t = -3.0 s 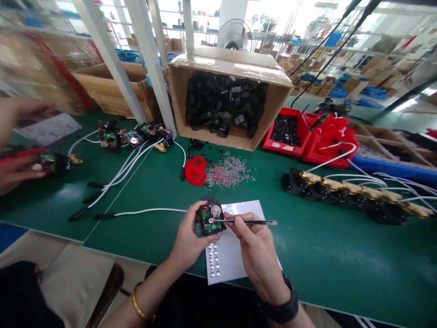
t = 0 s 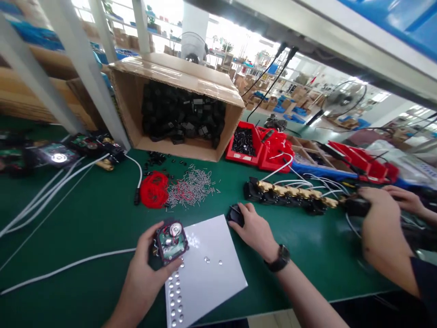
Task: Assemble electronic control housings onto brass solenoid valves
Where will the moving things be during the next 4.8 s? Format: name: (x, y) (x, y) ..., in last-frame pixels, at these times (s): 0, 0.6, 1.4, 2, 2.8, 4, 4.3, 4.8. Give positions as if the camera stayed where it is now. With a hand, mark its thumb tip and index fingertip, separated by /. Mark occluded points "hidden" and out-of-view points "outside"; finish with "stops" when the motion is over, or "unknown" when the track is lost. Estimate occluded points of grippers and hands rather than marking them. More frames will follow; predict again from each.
brass valve with black housing and white cable: (171, 241) (187, 246) (185, 255) (189, 256) (189, 259) (192, 256) (193, 256) (191, 252)
black plastic housing cover: (236, 215) (201, 241) (195, 248) (199, 246) (201, 250) (204, 245) (203, 247) (200, 246)
left hand: (177, 254)/(160, 225) (195, 259)/(189, 225) (189, 266)/(188, 234) (197, 269)/(190, 236) (193, 264)/(190, 241) (194, 260)/(190, 240) (197, 262)/(192, 238) (198, 267)/(195, 235)
right hand: (233, 219)/(239, 204) (201, 235)/(194, 225) (188, 253)/(193, 230) (194, 251)/(198, 232) (200, 255)/(205, 231) (202, 251)/(207, 230) (202, 257)/(207, 231) (194, 249)/(200, 224)

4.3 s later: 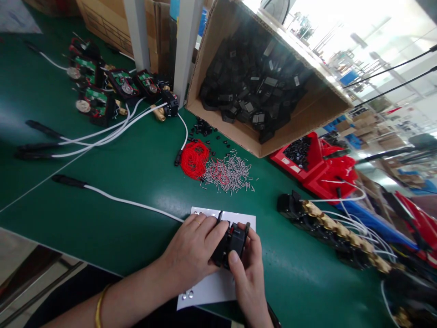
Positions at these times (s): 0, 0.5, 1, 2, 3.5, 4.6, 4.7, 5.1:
brass valve with black housing and white cable: (224, 245) (223, 241) (226, 238) (224, 240) (198, 245) (188, 255) (189, 254) (192, 251)
black tweezers: (246, 235) hidden hidden (243, 235) (225, 253) (214, 263) (214, 264) (217, 261)
black plastic housing cover: (236, 241) (235, 240) (237, 236) (231, 239) (201, 240) (190, 250) (190, 249) (192, 246)
left hand: (228, 253)/(229, 228) (227, 259)/(231, 226) (226, 258)/(231, 225) (225, 254)/(229, 221) (203, 224)/(208, 219) (186, 243)/(196, 208) (186, 244)/(196, 211) (190, 234)/(196, 212)
right hand: (233, 251)/(244, 227) (228, 240)/(239, 217) (229, 243)/(236, 219) (227, 249)/(232, 220) (191, 262)/(203, 240) (173, 280)/(197, 247) (173, 279)/(196, 247) (180, 275)/(199, 242)

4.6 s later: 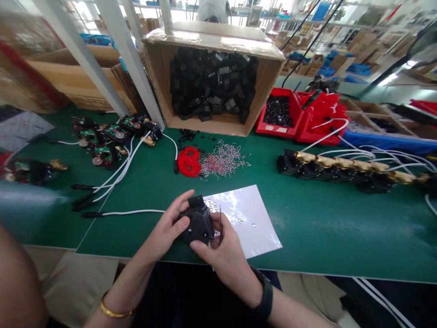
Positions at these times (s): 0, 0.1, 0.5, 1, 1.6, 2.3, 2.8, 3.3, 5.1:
brass valve with black housing and white cable: (198, 225) (198, 225) (200, 223) (193, 225) (209, 216) (217, 205) (217, 187) (217, 191) (237, 206)
black tweezers: (221, 225) (221, 226) (223, 224) (217, 225) (229, 223) (243, 214) (238, 195) (237, 198) (250, 157)
black plastic housing cover: (198, 221) (198, 221) (199, 219) (193, 221) (209, 213) (217, 203) (217, 186) (217, 188) (238, 213)
left hand: (189, 215)/(195, 194) (190, 216)/(196, 196) (193, 210)/(197, 197) (183, 216)/(191, 197) (206, 200)/(207, 192) (220, 189)/(218, 182) (212, 179)/(209, 166) (225, 205)/(216, 177) (234, 149)/(233, 153)
right hand: (193, 243)/(205, 220) (192, 242)/(205, 220) (196, 238)/(207, 216) (187, 245)/(202, 221) (207, 226)/(213, 218) (223, 215)/(221, 207) (222, 195)/(221, 189) (221, 199)/(220, 191) (257, 167)/(256, 162)

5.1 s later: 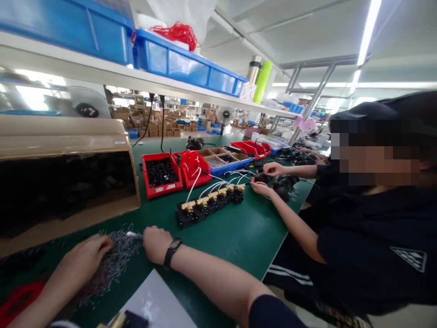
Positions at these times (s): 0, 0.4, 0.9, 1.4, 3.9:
brass valve with black housing and white cable: (128, 321) (128, 321) (128, 321) outside outside
black tweezers: (137, 237) (137, 272) (145, 286) (145, 295) outside
black plastic housing cover: (135, 323) (135, 323) (135, 323) outside outside
left hand: (111, 241)/(112, 246) outside outside outside outside
right hand: (149, 244)/(147, 237) (132, 289)/(124, 292) (135, 302)/(129, 309) (142, 298)/(127, 314) outside

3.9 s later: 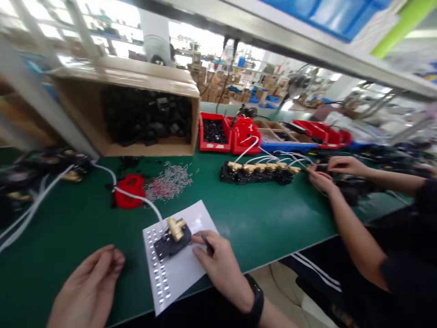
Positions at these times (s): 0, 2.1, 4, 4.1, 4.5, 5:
brass valve with black housing and white cable: (173, 238) (240, 209) (282, 187) stops
black tweezers: (208, 244) hidden (158, 259) (165, 253) (146, 284) (148, 177)
black plastic housing cover: (173, 247) (235, 216) (280, 192) stops
brass valve with black housing and white cable: (77, 168) (77, 168) (132, 264) (138, 260) (133, 264) (140, 260)
left hand: (110, 258)/(110, 253) (265, 175)/(264, 149) (141, 282)/(121, 246) (143, 279)/(125, 247) (143, 278)/(127, 242) (140, 278)/(131, 247)
right hand: (196, 252)/(186, 244) (231, 220)/(238, 205) (136, 267)/(142, 259) (139, 271)/(148, 252) (131, 270)/(128, 278) (150, 187)/(152, 189)

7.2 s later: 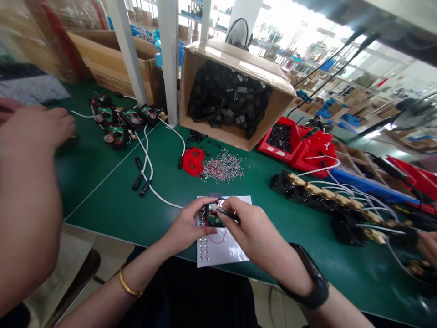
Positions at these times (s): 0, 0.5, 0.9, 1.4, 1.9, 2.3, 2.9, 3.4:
black tweezers: (228, 214) (233, 195) (234, 209) (229, 206) (232, 192) (229, 194) (225, 193) (224, 194)
brass valve with black housing and white cable: (213, 214) (216, 213) (217, 214) (217, 214) (217, 212) (218, 217) (221, 217) (223, 216)
thin red rubber gasket ring: (218, 235) (223, 213) (224, 212) (220, 216) (222, 209) (222, 214) (225, 213) (226, 213)
right hand: (223, 216)/(223, 219) (228, 200)/(230, 203) (233, 210)/(232, 212) (226, 210)/(228, 213) (228, 199)/(231, 204) (227, 201)/(230, 204) (224, 198)/(225, 202) (227, 199)/(230, 204)

